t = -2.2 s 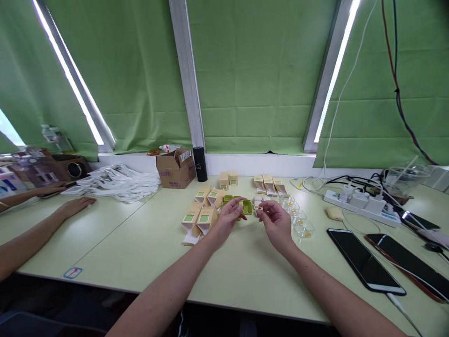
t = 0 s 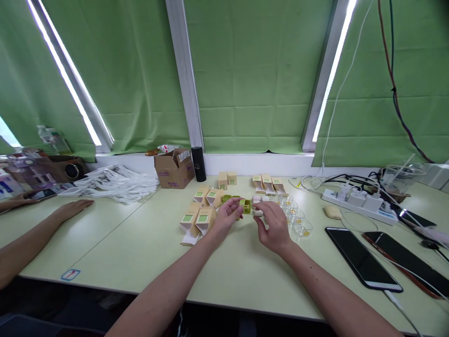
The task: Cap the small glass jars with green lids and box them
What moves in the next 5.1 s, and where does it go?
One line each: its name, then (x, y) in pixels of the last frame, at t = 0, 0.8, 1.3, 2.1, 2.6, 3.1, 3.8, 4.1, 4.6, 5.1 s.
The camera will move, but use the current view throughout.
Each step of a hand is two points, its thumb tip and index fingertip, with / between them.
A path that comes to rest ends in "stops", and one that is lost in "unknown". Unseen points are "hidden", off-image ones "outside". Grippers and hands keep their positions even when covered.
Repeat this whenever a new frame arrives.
left hand: (245, 208)/(244, 201) (247, 210)/(244, 212) (248, 210)/(244, 213) (247, 209)/(244, 213) (247, 209)/(243, 212) (246, 208)/(242, 212) (241, 205)/(239, 208) (240, 209)/(239, 201) (248, 216)/(249, 203) (246, 215)/(248, 202)

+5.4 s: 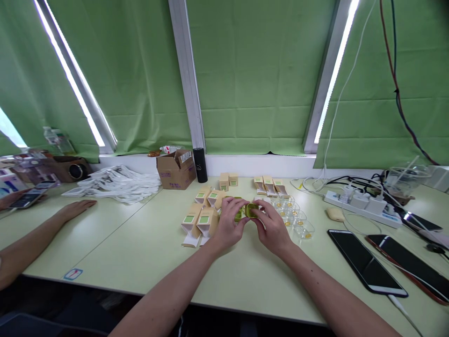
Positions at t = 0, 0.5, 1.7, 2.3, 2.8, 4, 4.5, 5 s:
green square lid: (250, 211) (251, 210) (250, 207) (250, 214) (254, 212) (237, 201) stops
left hand: (248, 216)/(250, 204) (248, 216)/(250, 204) (249, 212)/(247, 202) (244, 207)/(245, 222) (249, 222)/(250, 200) (235, 204)/(234, 195) (235, 205)/(235, 196) (237, 204)/(238, 197)
right hand: (257, 217)/(248, 211) (257, 216)/(250, 212) (256, 219)/(255, 202) (256, 219)/(249, 204) (255, 216)/(251, 203) (274, 219)/(272, 216) (271, 218)/(269, 213) (261, 211)/(257, 208)

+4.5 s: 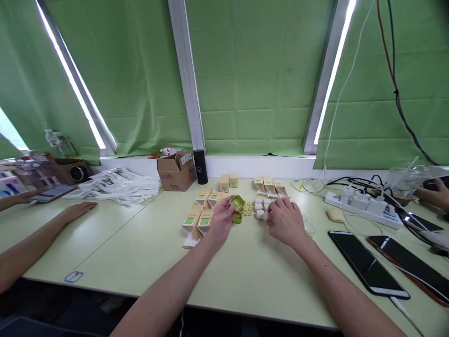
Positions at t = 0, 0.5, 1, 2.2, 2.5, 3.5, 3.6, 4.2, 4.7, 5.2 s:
green square lid: (238, 203) (239, 204) (242, 206) (248, 210) (249, 210) (246, 209) (244, 207) (246, 212) stops
white rounded insert: hidden (257, 210) (260, 211) (255, 213) (256, 213) (252, 212) (249, 211) (251, 216) stops
left hand: (235, 206)/(235, 197) (237, 206)/(238, 199) (242, 208)/(243, 201) (250, 212)/(246, 206) (254, 215)/(247, 209) (253, 217)/(251, 202) (250, 213)/(249, 201) (253, 215)/(255, 207) (254, 212)/(253, 204) (256, 216)/(252, 203)
right hand: (271, 219)/(269, 215) (261, 212)/(257, 210) (259, 216)/(260, 207) (254, 212)/(253, 207) (254, 212)/(252, 205) (254, 214)/(254, 211) (252, 217)/(253, 208) (254, 220)/(247, 211) (256, 218)/(247, 207) (257, 218)/(249, 205)

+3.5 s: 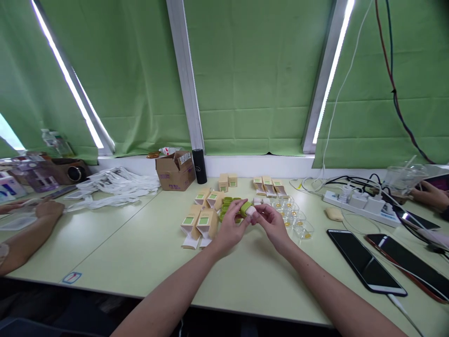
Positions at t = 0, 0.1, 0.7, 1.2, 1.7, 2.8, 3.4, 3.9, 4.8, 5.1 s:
green square lid: (246, 209) (243, 207) (245, 212) (244, 211) (245, 212) (245, 212) (249, 214) (251, 213) (241, 205) (238, 203)
white rounded insert: (251, 212) (248, 211) (250, 215) (249, 214) (250, 215) (249, 213) (249, 208) (253, 207) (245, 205) (241, 202)
left hand: (252, 216)/(250, 201) (250, 213)/(248, 200) (252, 214)/(255, 206) (253, 211)/(252, 203) (255, 216)/(251, 202) (255, 214)/(254, 206) (241, 204)/(251, 209) (244, 217)/(253, 207) (239, 203)/(244, 208) (235, 201)/(239, 207)
right hand: (254, 213)/(253, 211) (251, 216)/(253, 208) (254, 219)/(246, 210) (255, 218)/(247, 206) (256, 218)/(249, 204) (254, 219)/(247, 207) (254, 216)/(255, 203) (255, 210)/(257, 209) (270, 200)/(267, 202) (283, 197)/(281, 198)

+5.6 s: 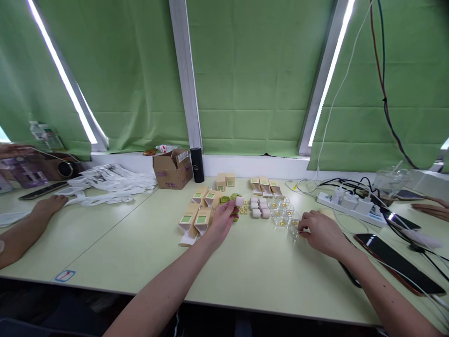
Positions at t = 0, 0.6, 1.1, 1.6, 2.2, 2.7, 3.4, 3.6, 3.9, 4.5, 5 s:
green square lid: (236, 201) (231, 200) (232, 200) (233, 199) (236, 200) (240, 202) (244, 204) (245, 205) (245, 206) stops
white rounded insert: (239, 201) (234, 199) (234, 198) (236, 199) (239, 203) (243, 207) (246, 209) (247, 210) hidden hidden hidden
small clear glass jar: (295, 231) (253, 207) (252, 208) (253, 211) (250, 212) stops
left hand: (234, 200)/(238, 205) (229, 198)/(233, 203) (229, 198)/(232, 202) (231, 199)/(235, 202) (236, 202)/(237, 204) (242, 204)/(241, 205) (244, 208)/(242, 205) (245, 208)/(242, 205) (247, 210)/(243, 206) (248, 211)/(243, 207) (239, 205)/(239, 200)
right hand: (307, 231)/(304, 236) (259, 206)/(260, 205) (258, 205)/(257, 203) (248, 220)/(252, 206) (254, 212)/(253, 208) stops

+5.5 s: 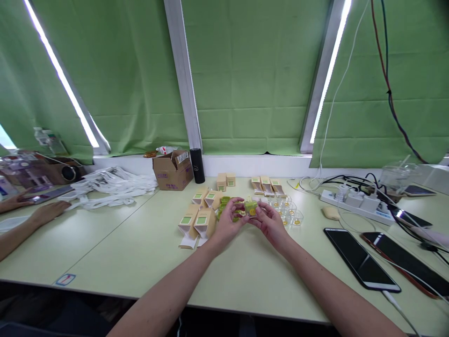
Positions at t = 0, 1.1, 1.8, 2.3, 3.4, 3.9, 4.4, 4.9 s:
green square lid: (250, 205) (251, 207) (255, 204) (250, 213) (249, 226) stops
small clear glass jar: (251, 210) (252, 211) (255, 208) (251, 216) (249, 232) stops
small kraft box with green label: (255, 183) (255, 183) (255, 183) (255, 183) (255, 183) (254, 182) (246, 173) (231, 191)
left hand: (252, 216)/(244, 202) (252, 220)/(247, 205) (245, 211)/(240, 212) (252, 223)/(250, 206) (255, 235)/(253, 225) (251, 223)/(251, 215) (240, 207)/(243, 206) (224, 195)/(235, 198)
right hand: (257, 208)/(256, 206) (255, 212)/(252, 201) (262, 206)/(261, 201) (249, 223)/(253, 202) (256, 194)/(256, 195) (259, 191)/(257, 193) (262, 202)/(250, 194) (251, 232)/(238, 228)

